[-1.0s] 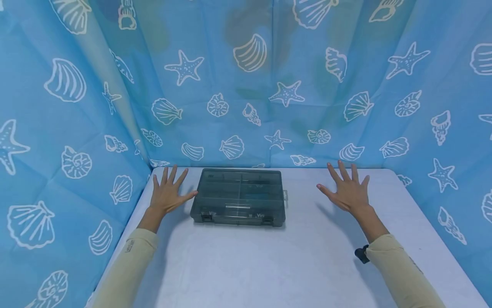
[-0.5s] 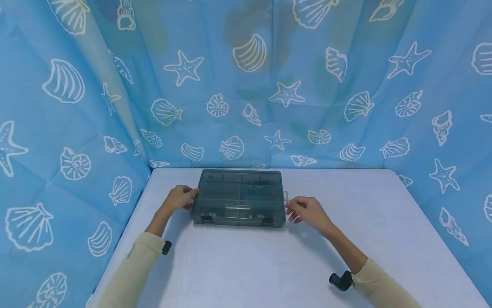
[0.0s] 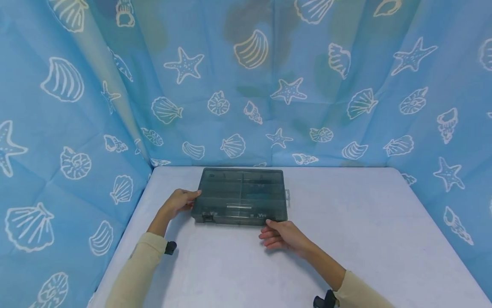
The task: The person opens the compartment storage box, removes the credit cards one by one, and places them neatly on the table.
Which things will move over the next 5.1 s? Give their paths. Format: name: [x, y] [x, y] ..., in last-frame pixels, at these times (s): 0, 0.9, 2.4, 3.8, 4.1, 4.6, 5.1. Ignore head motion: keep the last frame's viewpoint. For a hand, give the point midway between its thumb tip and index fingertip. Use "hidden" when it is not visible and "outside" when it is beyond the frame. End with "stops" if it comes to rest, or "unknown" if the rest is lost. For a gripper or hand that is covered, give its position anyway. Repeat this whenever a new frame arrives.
translucent gray compartment box: [241, 197] [240, 196] [241, 196] [242, 181] stops
left hand: [205, 193] [205, 192] [204, 191] [202, 142] [205, 140] [204, 157] [201, 189]
right hand: [267, 224] [259, 226] [223, 213] [293, 139] [290, 134] [274, 156] [269, 171]

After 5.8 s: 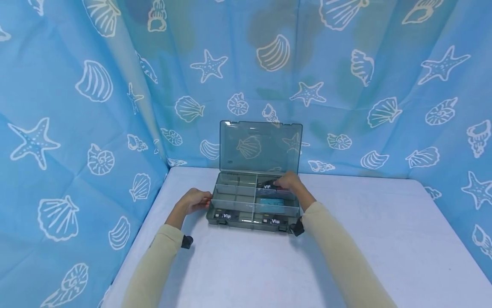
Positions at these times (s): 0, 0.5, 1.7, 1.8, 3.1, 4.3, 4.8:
black VIP card: [268, 186] [289, 177] [316, 193] stops
teal VIP card: [271, 204] [271, 204] [271, 204] [271, 204] [269, 204] [314, 194] [318, 205]
right hand: [280, 181] [302, 173] [325, 192] [325, 191] [281, 192] [328, 190] [333, 201]

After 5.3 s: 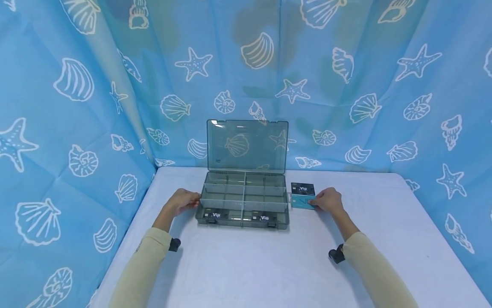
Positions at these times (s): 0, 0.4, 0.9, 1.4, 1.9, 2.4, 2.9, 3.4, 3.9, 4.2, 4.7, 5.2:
black VIP card: [264, 217] [264, 217] [264, 217] [264, 217] [264, 217] [264, 217] [255, 216] [255, 215] [254, 214] [254, 214] [270, 205] [305, 209]
right hand: [314, 200] [315, 199] [315, 200] [316, 200] [303, 186] [270, 209] [270, 198] [274, 197] [266, 206] [266, 206] [285, 200] [319, 202]

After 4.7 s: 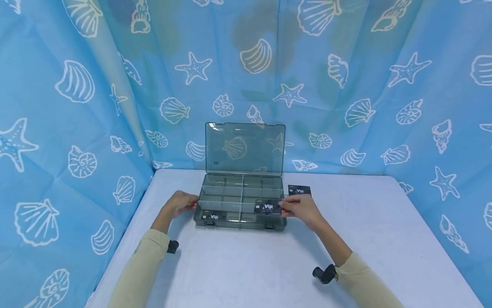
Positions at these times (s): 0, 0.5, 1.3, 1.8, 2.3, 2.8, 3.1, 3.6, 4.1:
black VIP card: [268, 206] [302, 210] [304, 219] stops
right hand: [282, 201] [316, 204] [314, 216] [316, 216] [315, 214] [277, 184] [241, 192] [225, 204] [222, 200]

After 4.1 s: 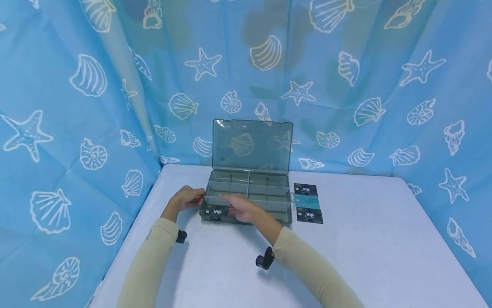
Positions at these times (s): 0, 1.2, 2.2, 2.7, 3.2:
black VIP card: [217, 211] [215, 207] [288, 206] [309, 221] [311, 230]
right hand: [228, 196] [225, 200] [302, 202] [324, 218] [323, 228]

